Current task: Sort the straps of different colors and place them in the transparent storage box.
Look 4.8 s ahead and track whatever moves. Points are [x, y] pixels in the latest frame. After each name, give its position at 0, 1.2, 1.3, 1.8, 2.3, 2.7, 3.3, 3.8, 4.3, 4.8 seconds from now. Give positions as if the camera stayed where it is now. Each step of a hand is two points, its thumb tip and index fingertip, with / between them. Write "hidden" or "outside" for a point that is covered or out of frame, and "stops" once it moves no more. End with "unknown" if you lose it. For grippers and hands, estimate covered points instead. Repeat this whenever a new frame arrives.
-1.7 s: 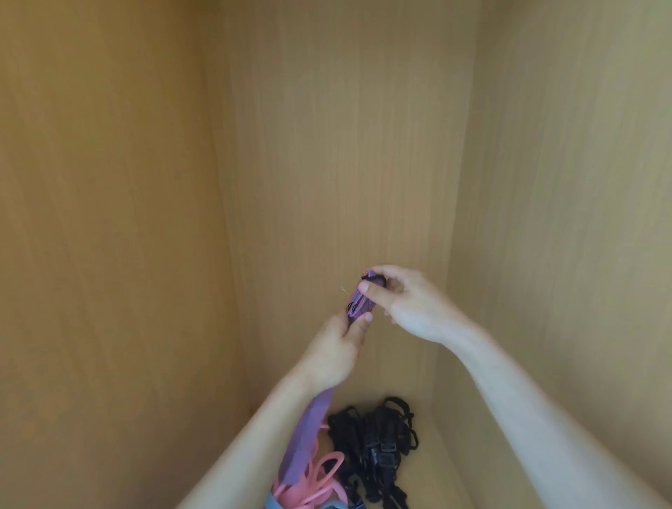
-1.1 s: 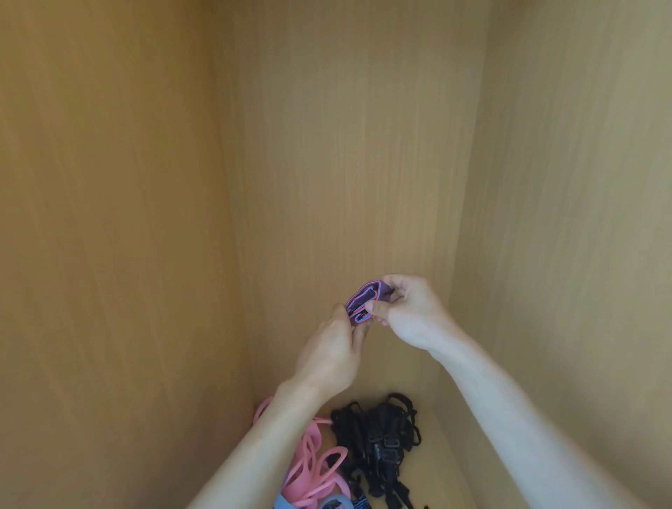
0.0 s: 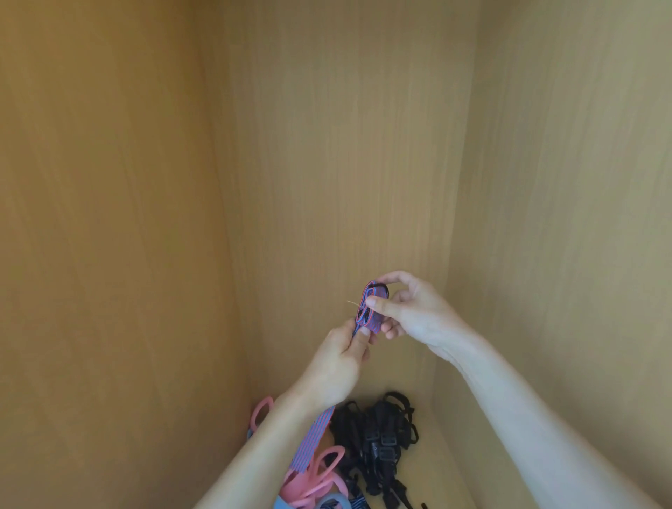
pink and blue striped strap: [371, 312] [372, 317] [369, 316] [359, 316] [358, 318] [354, 355] [347, 354] [353, 369] [355, 368] [358, 363]
left hand: [365, 327]/[373, 344] [373, 329]/[373, 348] [370, 329]/[373, 331] [369, 329]/[363, 332] [354, 330]/[367, 351] [352, 337]/[372, 338] [357, 366]/[362, 329] [350, 391]/[372, 337] [347, 359]/[360, 355] [369, 362]/[387, 359]
right hand: [364, 300]/[370, 286] [380, 313]/[373, 302] [375, 314]/[369, 302] [364, 309]/[362, 299] [364, 309]/[363, 291] [359, 336]/[355, 320] [348, 373]/[344, 344] [348, 348]/[340, 332] [354, 337]/[347, 323] [356, 325]/[350, 322]

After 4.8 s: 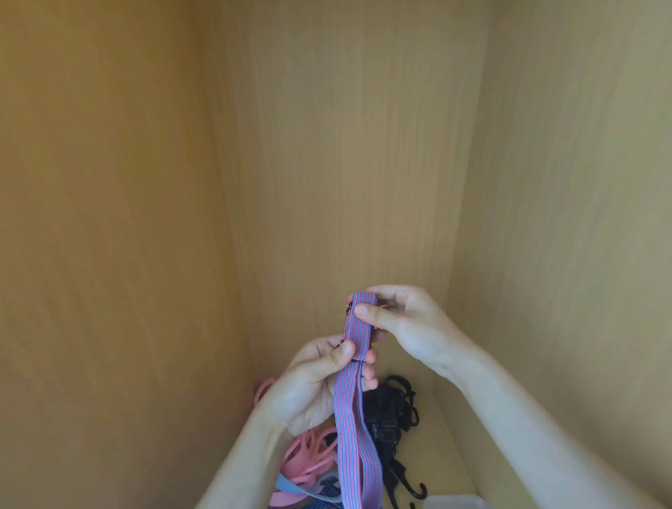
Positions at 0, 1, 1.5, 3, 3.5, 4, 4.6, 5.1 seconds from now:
pink and blue striped strap: [357, 346] [355, 375] [352, 382] [361, 347] [351, 371] [339, 389] [353, 429] [361, 503]
left hand: [368, 346]/[388, 343] [358, 358]/[376, 377] [355, 335]/[377, 365] [354, 376]/[368, 362] [339, 345]/[364, 350] [353, 388]/[354, 360] [353, 482]/[360, 385] outside/[351, 495]
right hand: [356, 309]/[350, 305] [369, 327]/[364, 302] [366, 347]/[356, 322] [365, 337]/[371, 304] [353, 362]/[343, 330] [358, 394]/[324, 368] [352, 412]/[348, 402] [366, 494]/[371, 471]

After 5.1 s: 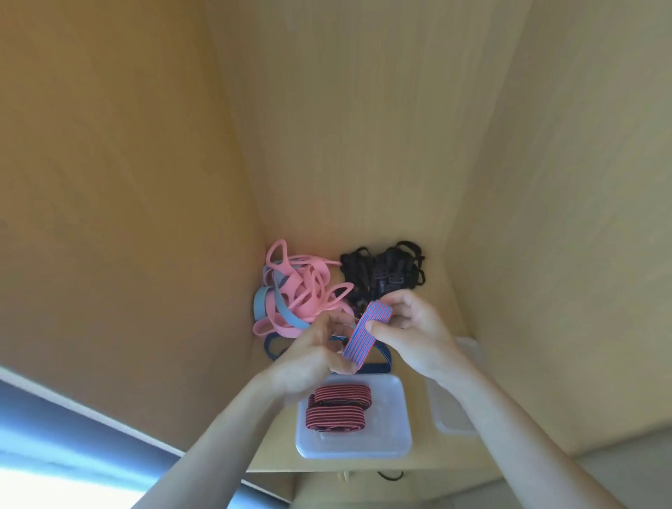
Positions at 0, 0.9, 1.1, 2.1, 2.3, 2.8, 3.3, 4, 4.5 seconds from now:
pink and blue striped strap: [365, 335] [342, 437] [341, 438] [336, 446] [337, 445] [338, 445] [337, 452] [331, 453] [326, 450]
left hand: [354, 371]/[356, 329] [324, 438]/[319, 432] [323, 434]/[319, 432] [305, 436]/[318, 430] [304, 435]/[334, 405] [314, 429]/[334, 392] [316, 430]/[335, 394] [319, 435]/[333, 395] [317, 427]/[334, 390]
right hand: [370, 328]/[376, 311] [359, 418]/[367, 423] [357, 414]/[367, 420] [349, 429]/[362, 433] [349, 429]/[359, 433] [351, 431]/[352, 435] [349, 436]/[356, 441] [348, 457]/[331, 434] [330, 444]/[325, 439]

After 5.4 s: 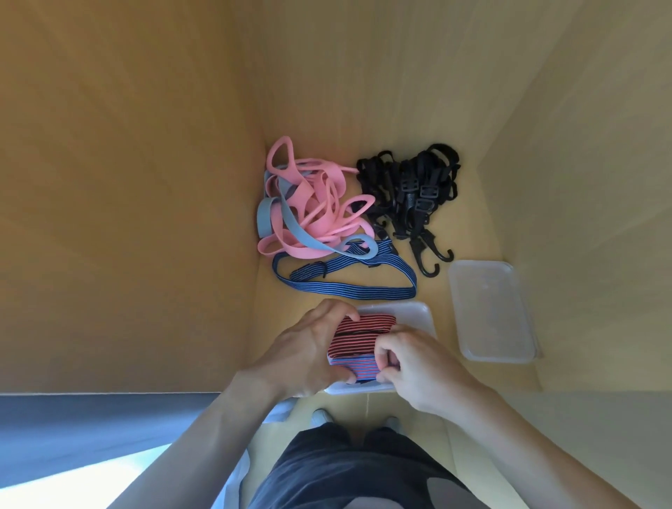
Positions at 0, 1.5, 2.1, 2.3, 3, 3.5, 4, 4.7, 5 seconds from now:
blue and black striped strap: [346, 288] [367, 287] [401, 271] [404, 266] [420, 283] [457, 203] [484, 75] outside outside
left hand: [355, 378]/[359, 321] [312, 274]/[316, 287] [327, 247]/[313, 257] [302, 216]/[304, 230] [312, 69]/[296, 98] outside outside outside outside
right hand: [376, 371]/[390, 370] [408, 263]/[416, 252] [489, 238]/[492, 220] [506, 220]/[507, 202] [530, 122]/[547, 116] [506, 44]/outside outside outside outside

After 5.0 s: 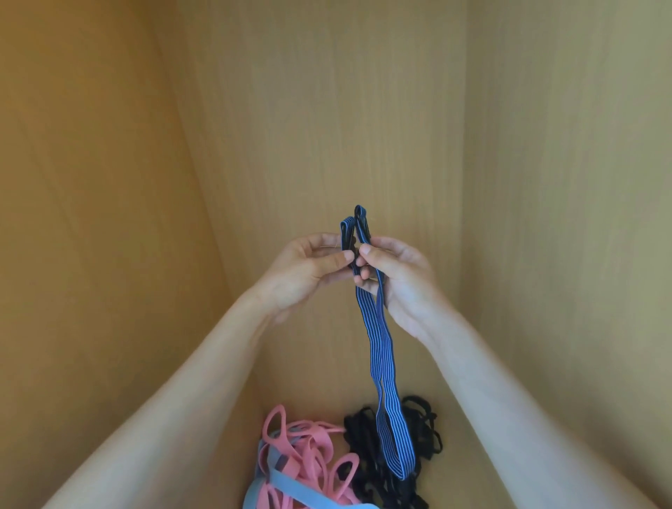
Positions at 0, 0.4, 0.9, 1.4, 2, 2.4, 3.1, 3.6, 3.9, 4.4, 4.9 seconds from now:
blue and black striped strap: [378, 338] [383, 347] [349, 338] [359, 320] [375, 335] [365, 326] [355, 344] [328, 369] [337, 361] [330, 358] [318, 380]
left hand: [351, 254]/[356, 246] [331, 234]/[350, 226] [345, 230]/[363, 235] [346, 235]/[365, 234] [342, 235]/[365, 234] [342, 235]/[368, 234] [343, 252]/[372, 253] [341, 275]/[351, 289] [338, 277]/[362, 293] [340, 296]/[354, 314] [328, 304]/[346, 318]
right hand: [357, 251]/[360, 242] [369, 244]/[363, 238] [355, 247]/[359, 236] [353, 252]/[368, 239] [375, 248]/[366, 244] [370, 243]/[368, 239] [382, 246]/[382, 249] [349, 283]/[340, 267] [361, 266]/[370, 254] [354, 263]/[355, 266] [336, 315]/[344, 294]

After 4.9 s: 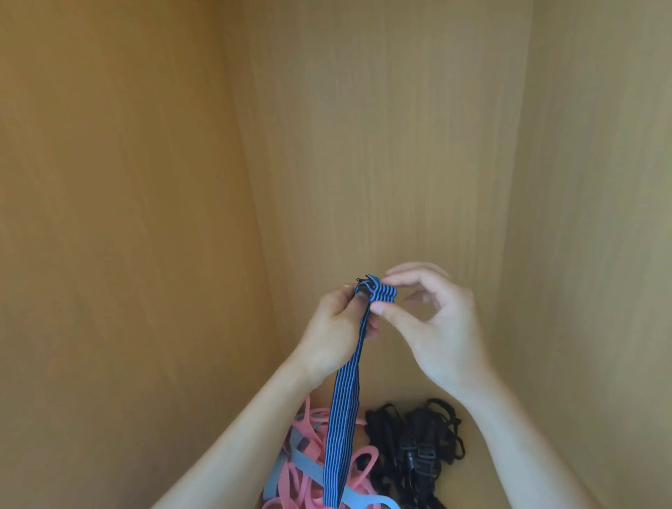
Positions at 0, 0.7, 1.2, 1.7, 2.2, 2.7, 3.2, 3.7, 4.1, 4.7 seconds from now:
blue and black striped strap: [349, 367] [369, 362] [354, 355] [360, 372] [357, 363] [368, 360] [366, 378] [357, 372] [364, 391] [369, 404]
left hand: [363, 295]/[379, 311] [362, 308]/[371, 299] [364, 328]/[363, 292] [363, 351]/[360, 301] [366, 345]/[382, 361] [369, 339]/[386, 362] [371, 336]/[386, 334] [365, 367]/[382, 320] [360, 397]/[395, 333] [372, 411]/[391, 352]
right hand: [371, 306]/[381, 285] [371, 338]/[384, 318] [367, 331]/[366, 319] [367, 323]/[366, 318] [370, 309]/[369, 296] [386, 325]/[388, 307] [378, 351]/[361, 328] [353, 385]/[349, 343] [365, 357]/[359, 341] [376, 377]/[374, 365]

